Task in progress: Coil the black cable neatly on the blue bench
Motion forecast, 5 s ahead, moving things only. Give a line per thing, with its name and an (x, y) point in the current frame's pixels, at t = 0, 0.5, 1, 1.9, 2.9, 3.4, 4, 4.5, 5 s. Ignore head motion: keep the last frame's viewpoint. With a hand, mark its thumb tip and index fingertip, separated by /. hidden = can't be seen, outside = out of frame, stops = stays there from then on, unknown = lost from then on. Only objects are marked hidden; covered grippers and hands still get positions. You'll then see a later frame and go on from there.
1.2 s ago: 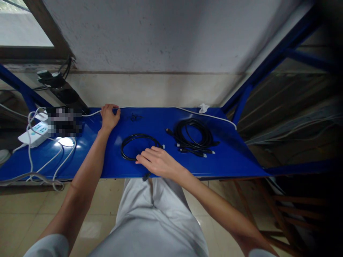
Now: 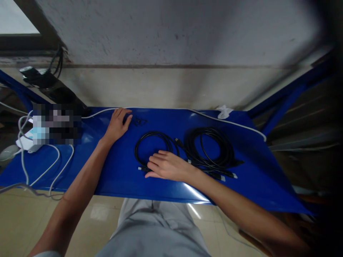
coiled black cable: (155, 149) (156, 150) (157, 152) (154, 157) stops
small black twist tie: hidden hidden hidden (147, 125) (154, 131) (154, 125) (155, 130) stops
left hand: (131, 116)/(133, 113) (147, 129)/(154, 124) (144, 125)/(149, 126) (142, 126)/(147, 126) (152, 133)/(158, 131) (146, 127)/(150, 127) (157, 135)/(156, 128) (155, 135)/(154, 129) (154, 132)/(152, 124)
right hand: (146, 178)/(153, 167) (148, 179)/(161, 168) (158, 142)/(158, 132) (152, 139)/(155, 135) (153, 135)/(152, 132) (161, 124)/(160, 122) (155, 132)/(156, 129) stops

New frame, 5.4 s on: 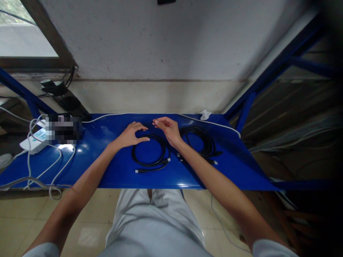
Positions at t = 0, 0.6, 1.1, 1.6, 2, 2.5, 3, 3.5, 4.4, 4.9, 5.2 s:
small black twist tie: (152, 125) (151, 129) (149, 134) (150, 134) (151, 134) (151, 134) (151, 133) (151, 134) hidden hidden hidden
left hand: (150, 140)/(149, 130) (148, 139)/(146, 134) (148, 137)/(146, 136) (148, 134)/(147, 131) (151, 140)/(149, 133) (150, 138)/(154, 133) (152, 141)/(153, 132) (150, 138)/(153, 136) (151, 139)/(153, 137) stops
right hand: (155, 121)/(155, 121) (153, 124)/(153, 125) (150, 131)/(150, 134) (150, 128)/(151, 132) (149, 129)/(151, 133) (150, 130)/(150, 133) (151, 131)/(151, 131) (151, 131)/(149, 132) (152, 134)/(151, 136) (153, 134)/(146, 130) (156, 130)/(151, 127)

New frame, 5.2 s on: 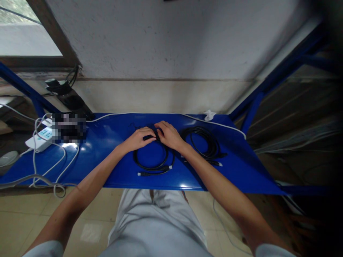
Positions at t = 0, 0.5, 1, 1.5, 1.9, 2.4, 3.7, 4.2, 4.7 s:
right hand: (159, 130)/(154, 127) (153, 141)/(154, 135) (156, 139)/(155, 139) (157, 137)/(156, 137) (158, 136)/(156, 137) (157, 137)/(155, 137) (156, 137)/(153, 138) stops

